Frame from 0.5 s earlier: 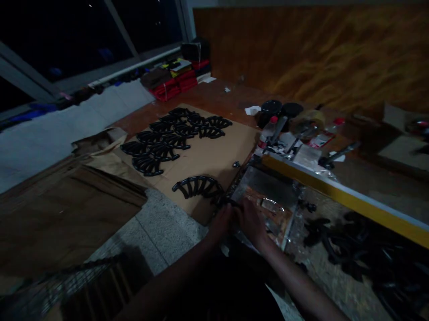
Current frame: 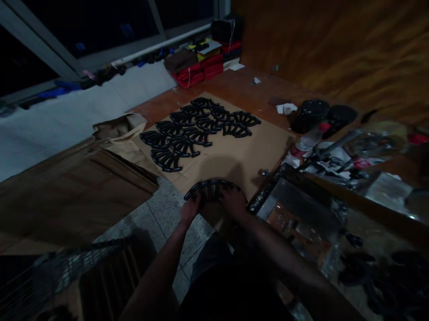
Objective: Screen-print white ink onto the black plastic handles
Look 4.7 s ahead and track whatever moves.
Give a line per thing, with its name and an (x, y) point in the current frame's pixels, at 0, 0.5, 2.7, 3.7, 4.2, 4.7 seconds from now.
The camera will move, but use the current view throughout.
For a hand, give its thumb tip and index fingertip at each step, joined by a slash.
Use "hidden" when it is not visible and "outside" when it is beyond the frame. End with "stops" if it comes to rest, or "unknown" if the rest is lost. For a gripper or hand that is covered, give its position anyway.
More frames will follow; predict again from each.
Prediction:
aluminium screen-printing frame: (362, 203) (362, 203) (362, 203) (301, 245) (291, 235) (294, 237)
small squeegee: hidden hidden (323, 176) (323, 176) (302, 236) (315, 265)
curved row of black handles: (211, 189) (214, 170) hidden hidden hidden hidden
black plastic handle: hidden hidden (248, 197) (301, 240) stops
left hand: (199, 202)/(200, 199) (205, 178)/(200, 179) (250, 198)/(246, 188) (286, 216)/(285, 213) (269, 220)/(270, 205) (270, 220)/(269, 206)
right hand: (221, 199)/(223, 194) (222, 197)/(221, 187) (366, 293)/(371, 278) unknown

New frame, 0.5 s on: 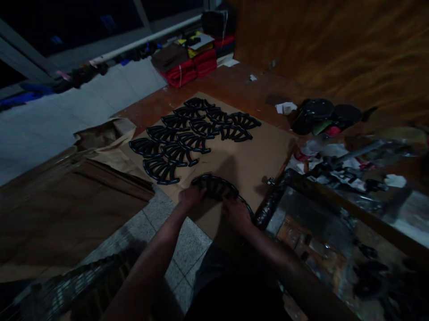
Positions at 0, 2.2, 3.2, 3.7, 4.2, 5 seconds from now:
aluminium screen-printing frame: (369, 214) (369, 214) (310, 256) (299, 244) (303, 247) (389, 249)
small squeegee: hidden (332, 184) (332, 184) (317, 255) (340, 298) outside
black plastic handle: hidden (256, 212) (349, 307) stops
black plastic handle: hidden (369, 295) hidden hidden hidden (307, 249)
left hand: (206, 190)/(200, 190) (257, 213)/(251, 199) (304, 241)/(299, 232) (279, 236)/(278, 218) (281, 238)/(278, 219) (343, 240)/(328, 228)
right hand: (225, 210)/(223, 199) (382, 305)/(385, 288) unknown

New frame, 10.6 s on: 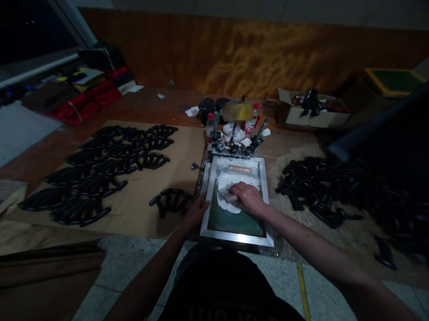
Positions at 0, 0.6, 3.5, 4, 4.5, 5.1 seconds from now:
aluminium screen-printing frame: (237, 196) (248, 194) (258, 161) stops
small squeegee: (229, 193) (236, 153) stops
clear bottle with red cap: (210, 127) (210, 127) hidden hidden hidden (223, 212)
white tissue: hidden hidden hidden hidden (251, 200) (258, 210)
left hand: (209, 201)/(208, 193) (197, 179)/(207, 180) unknown
right hand: (238, 201)/(232, 199) (268, 154)/(265, 150) unknown

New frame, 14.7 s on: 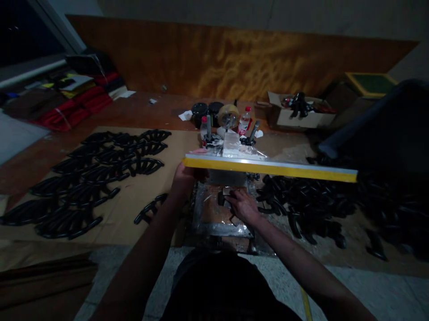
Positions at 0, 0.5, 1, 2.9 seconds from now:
aluminium screen-printing frame: (251, 163) (233, 199) (234, 199) (262, 161)
small squeegee: (231, 144) (231, 144) (229, 196) hidden
left hand: (195, 155)/(204, 155) (205, 202)/(202, 194) (205, 203)/(203, 196) unknown
right hand: (231, 205)/(225, 199) (235, 174)/(234, 160) (235, 204)/(230, 203) (268, 204)/(266, 201)

